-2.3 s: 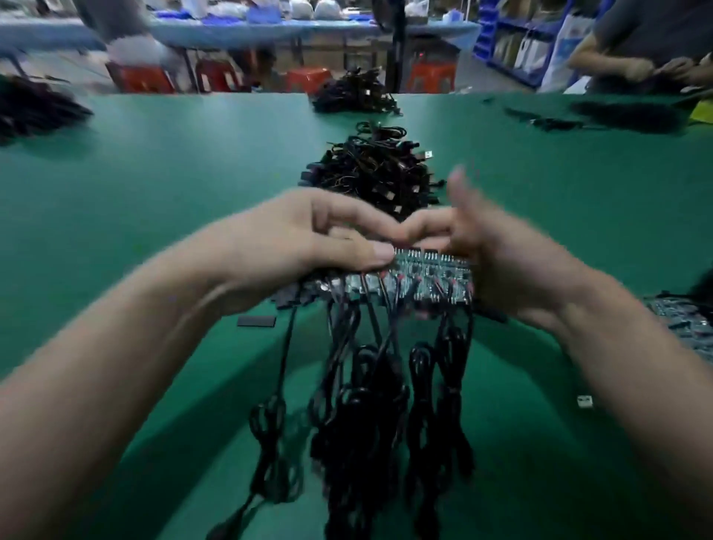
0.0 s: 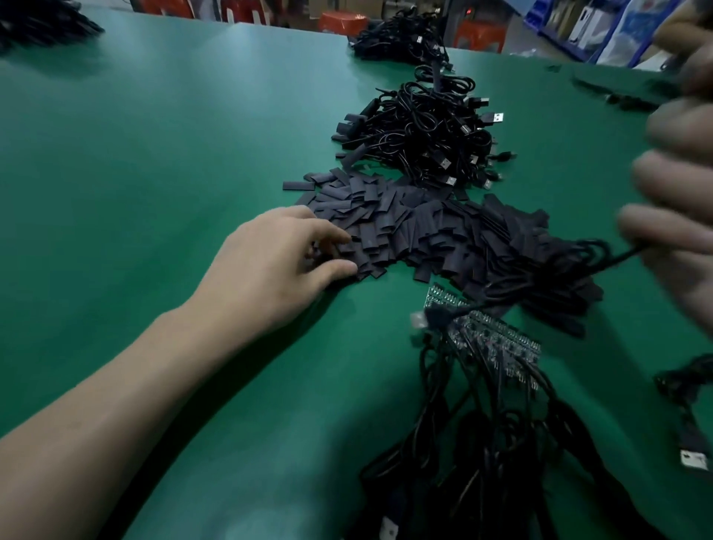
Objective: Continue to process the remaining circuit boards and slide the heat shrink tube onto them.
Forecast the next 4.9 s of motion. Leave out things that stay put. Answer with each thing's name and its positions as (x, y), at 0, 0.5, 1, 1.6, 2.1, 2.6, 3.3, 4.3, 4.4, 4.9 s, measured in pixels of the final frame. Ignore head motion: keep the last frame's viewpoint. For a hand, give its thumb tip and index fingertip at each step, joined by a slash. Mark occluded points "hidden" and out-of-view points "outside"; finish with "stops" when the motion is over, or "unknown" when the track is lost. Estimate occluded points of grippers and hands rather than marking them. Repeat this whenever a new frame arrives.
black USB cable with small circuit board: hidden (469, 248) (447, 243) (441, 279) (434, 303) (430, 300) (436, 275) (424, 264) (424, 263) (435, 228)
black heat shrink tube: hidden hidden (423, 266) (404, 276) (398, 297) (409, 298) (408, 272) (413, 243) (413, 243) (392, 212)
left hand: (360, 265)/(354, 238) (342, 241)/(354, 236) (407, 270)/(417, 256) (414, 286)/(412, 264) (412, 310)/(409, 285) (424, 309)/(420, 285) (417, 279)/(412, 256) (421, 271)/(403, 202) (421, 269)/(403, 204) (401, 250)/(368, 184)

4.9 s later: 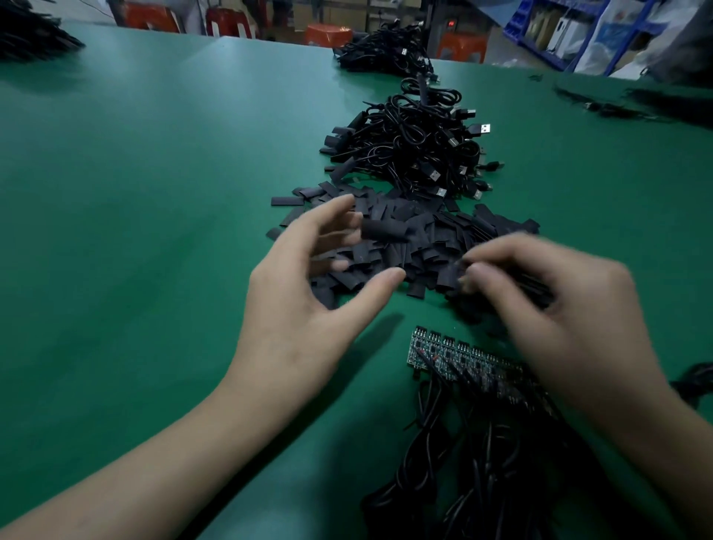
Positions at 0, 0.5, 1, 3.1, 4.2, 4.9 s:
row of circuit boards with black cables: (474, 369) (480, 358) (473, 340) (463, 356) stops
black USB cable with small circuit board: (429, 245) (439, 24) (388, 104) hidden hidden hidden
black heat shrink tube: (384, 230) (404, 39) hidden hidden hidden hidden
black USB cable with small circuit board: hidden hidden hidden (511, 246) (454, 291) (441, 322)
black heat shrink tube: hidden hidden hidden hidden (391, 294) (401, 311)
left hand: (396, 270)/(359, 203) (448, 339)/(428, 317) (428, 313)/(424, 308) (337, 278)/(364, 265) (408, 308)/(407, 282) (411, 323)/(418, 298)
right hand: (470, 270)/(457, 265) (460, 16)/(457, 22) (401, 81)/(398, 82) (497, 257)/(515, 287) (472, 292)/(483, 345) (452, 320)/(479, 370)

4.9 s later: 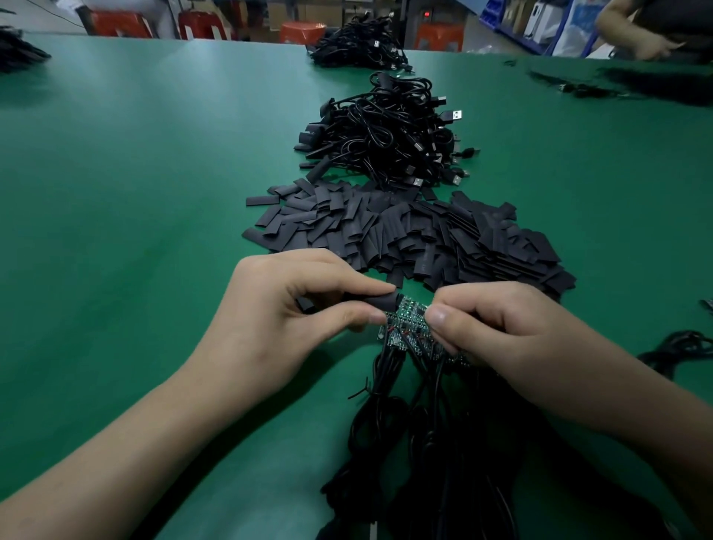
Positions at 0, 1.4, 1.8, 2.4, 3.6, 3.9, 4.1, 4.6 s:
row of circuit boards with black cables: (429, 340) (429, 340) (429, 340) (429, 340) (429, 340) (434, 332) (430, 318) (426, 316)
black USB cable with small circuit board: (413, 310) (415, 309) (411, 292) (400, 298) (475, 180) (431, 60) (396, 73) hidden
black heat shrink tube: (373, 302) (385, 308) (374, 273) (376, 263) (440, 149) (399, 49) hidden hidden
left hand: (383, 313)/(390, 287) (404, 317)/(405, 291) (381, 285)/(385, 252) (401, 287)/(373, 217) (391, 298)/(382, 264) (408, 322)/(393, 304) (402, 311)/(394, 297) (393, 305)/(389, 294)
right hand: (423, 307)/(454, 355) (419, 307)/(423, 308) (424, 299)/(420, 302) (411, 308)/(408, 308) (491, 198)/(488, 203) (441, 52)/(441, 53) (384, 53)/(385, 58) (389, 244)/(389, 262)

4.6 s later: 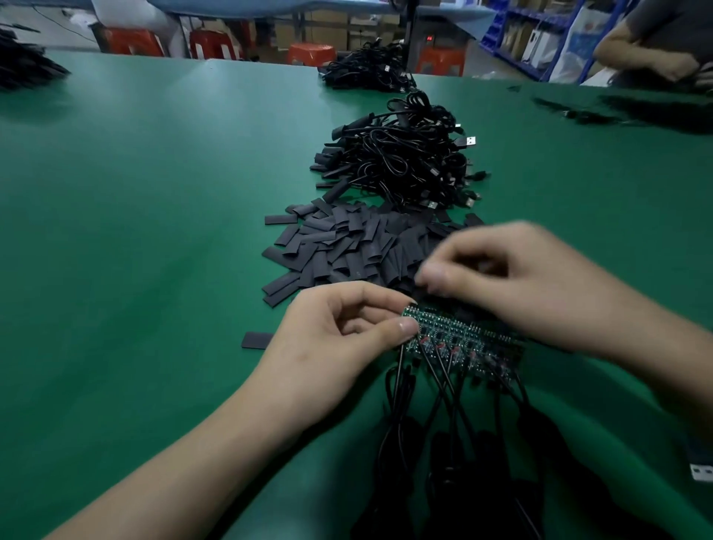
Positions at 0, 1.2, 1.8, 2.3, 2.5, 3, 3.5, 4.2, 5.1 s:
row of circuit boards with black cables: (462, 345) (476, 365) stops
black USB cable with small circuit board: hidden (425, 288) (474, 272) (459, 285) (453, 288) (449, 300) (438, 320) (447, 353) (445, 363)
black heat shrink tube: hidden hidden hidden hidden (393, 300) (415, 327) (396, 310) (409, 346) (418, 361)
left hand: (419, 329)/(414, 318) (369, 254)/(386, 251) (355, 318)/(358, 288) (339, 268)/(347, 258) (377, 285)/(383, 272) (428, 343)/(426, 308) (413, 322)/(406, 297) (420, 366)/(421, 332) (438, 377)/(438, 350)
right hand: (419, 271)/(415, 286) (412, 315)/(400, 328) (469, 286)/(490, 323) (456, 304)/(481, 338) (442, 303)/(463, 335) (435, 321)/(447, 346) (452, 318)/(457, 367) (448, 346)/(488, 394) (444, 358)/(465, 404)

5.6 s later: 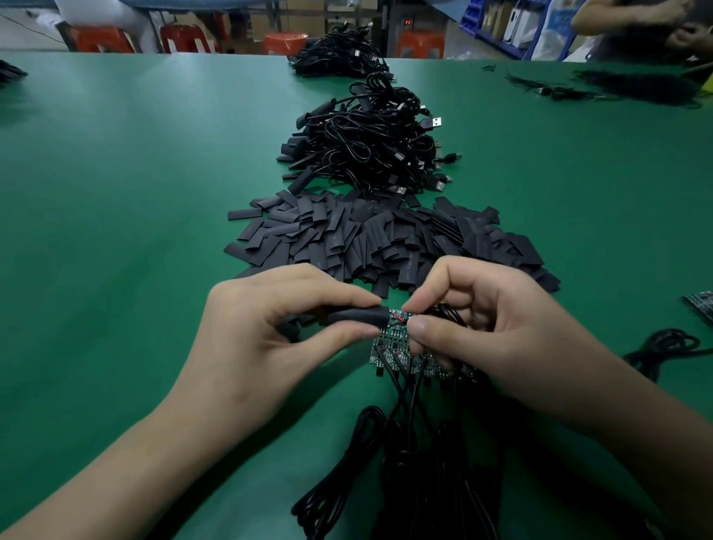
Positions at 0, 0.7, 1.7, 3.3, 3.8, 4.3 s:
black USB cable with small circuit board: (400, 318) (402, 317) (399, 304) (399, 335) (404, 339) (400, 342)
black heat shrink tube: (359, 317) (370, 317) (359, 285) (380, 295) (376, 296) (380, 301)
left hand: (375, 326)/(376, 300) (381, 328)/(379, 303) (358, 295)/(363, 261) unknown
right hand: (406, 325)/(413, 322) (403, 318)/(414, 317) (411, 307)/(403, 298) (397, 314)/(381, 331) (410, 323)/(369, 324) (402, 329)/(370, 327)

